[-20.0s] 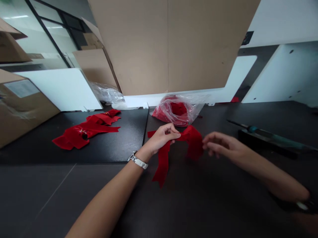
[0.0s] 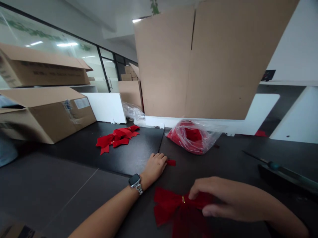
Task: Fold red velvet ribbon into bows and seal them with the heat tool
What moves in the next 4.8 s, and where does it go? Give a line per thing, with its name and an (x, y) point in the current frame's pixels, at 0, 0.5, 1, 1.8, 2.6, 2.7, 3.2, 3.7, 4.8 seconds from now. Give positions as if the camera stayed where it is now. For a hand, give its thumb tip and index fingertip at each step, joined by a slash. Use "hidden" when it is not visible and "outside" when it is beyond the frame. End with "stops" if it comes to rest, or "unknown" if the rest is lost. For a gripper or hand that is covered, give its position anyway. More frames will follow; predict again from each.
red velvet bow with gold tie: (184, 202) (185, 209) stops
short red ribbon strip: (170, 162) (193, 162) (201, 176) (200, 180) (201, 177) (203, 177) (204, 177) (205, 175) (205, 172)
left hand: (166, 163)/(166, 164) (197, 162)/(187, 160) (203, 177)/(194, 169) (201, 187)/(194, 179) (199, 180)/(196, 176) (202, 182)/(196, 178) (202, 185)/(194, 177) (200, 181)/(192, 178) (199, 185)/(188, 181)
right hand: (205, 216)/(192, 204) (196, 163)/(194, 162) (200, 171)/(199, 171) (199, 177)/(198, 170) (200, 175)/(200, 171) (201, 173)/(202, 170) (201, 173)/(203, 173) (208, 168)/(207, 170) (204, 172)/(205, 171)

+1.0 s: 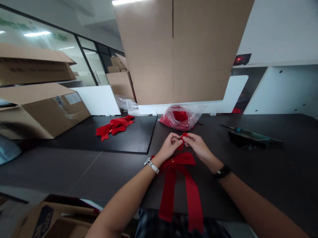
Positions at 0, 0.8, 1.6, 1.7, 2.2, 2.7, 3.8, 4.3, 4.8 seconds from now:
red velvet bow with gold tie: (173, 163) (173, 163) (173, 163) (173, 163) (173, 163) (173, 163) (173, 163) (173, 156) (175, 155)
short red ribbon strip: (182, 139) (182, 142) (182, 140) (184, 140) (184, 139) (185, 138) (185, 136) (178, 148) (177, 150)
left hand: (184, 141)/(179, 139) (184, 149)/(180, 145) (182, 144)/(181, 143) (184, 144)/(181, 144) (183, 146)/(179, 144) (182, 144)/(178, 145) (181, 147)/(175, 147) (172, 156)/(173, 152) (177, 152)/(175, 147)
right hand: (182, 137)/(182, 139) (182, 142)/(182, 138) (182, 139)/(183, 139) (183, 138)/(185, 138) (183, 138)/(185, 139) (187, 133)/(188, 136) (185, 137)/(187, 138) (178, 149)/(176, 148) (177, 152)/(179, 153)

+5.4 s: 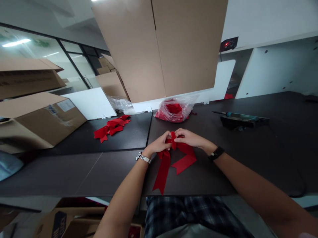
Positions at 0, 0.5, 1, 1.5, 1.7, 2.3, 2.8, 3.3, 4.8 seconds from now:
red velvet bow with gold tie: (171, 145) (171, 144) (171, 142) (173, 141) (174, 140) (177, 141) (170, 138) (170, 137) (175, 140)
left hand: (174, 145)/(172, 140) (174, 145)/(172, 138) (174, 144)/(171, 136) (174, 141)/(172, 134) (174, 140)/(175, 136) (175, 142)/(177, 137) (171, 137)/(169, 134) (169, 134)/(166, 136) (175, 138)/(174, 139)
right hand: (174, 140)/(176, 142) (172, 138)/(175, 139) (173, 136)/(175, 137) (174, 133)/(177, 134) (176, 132)/(178, 132) (176, 135)/(177, 136) (172, 139)/(170, 140) (173, 138)/(170, 135) (176, 139)/(178, 138)

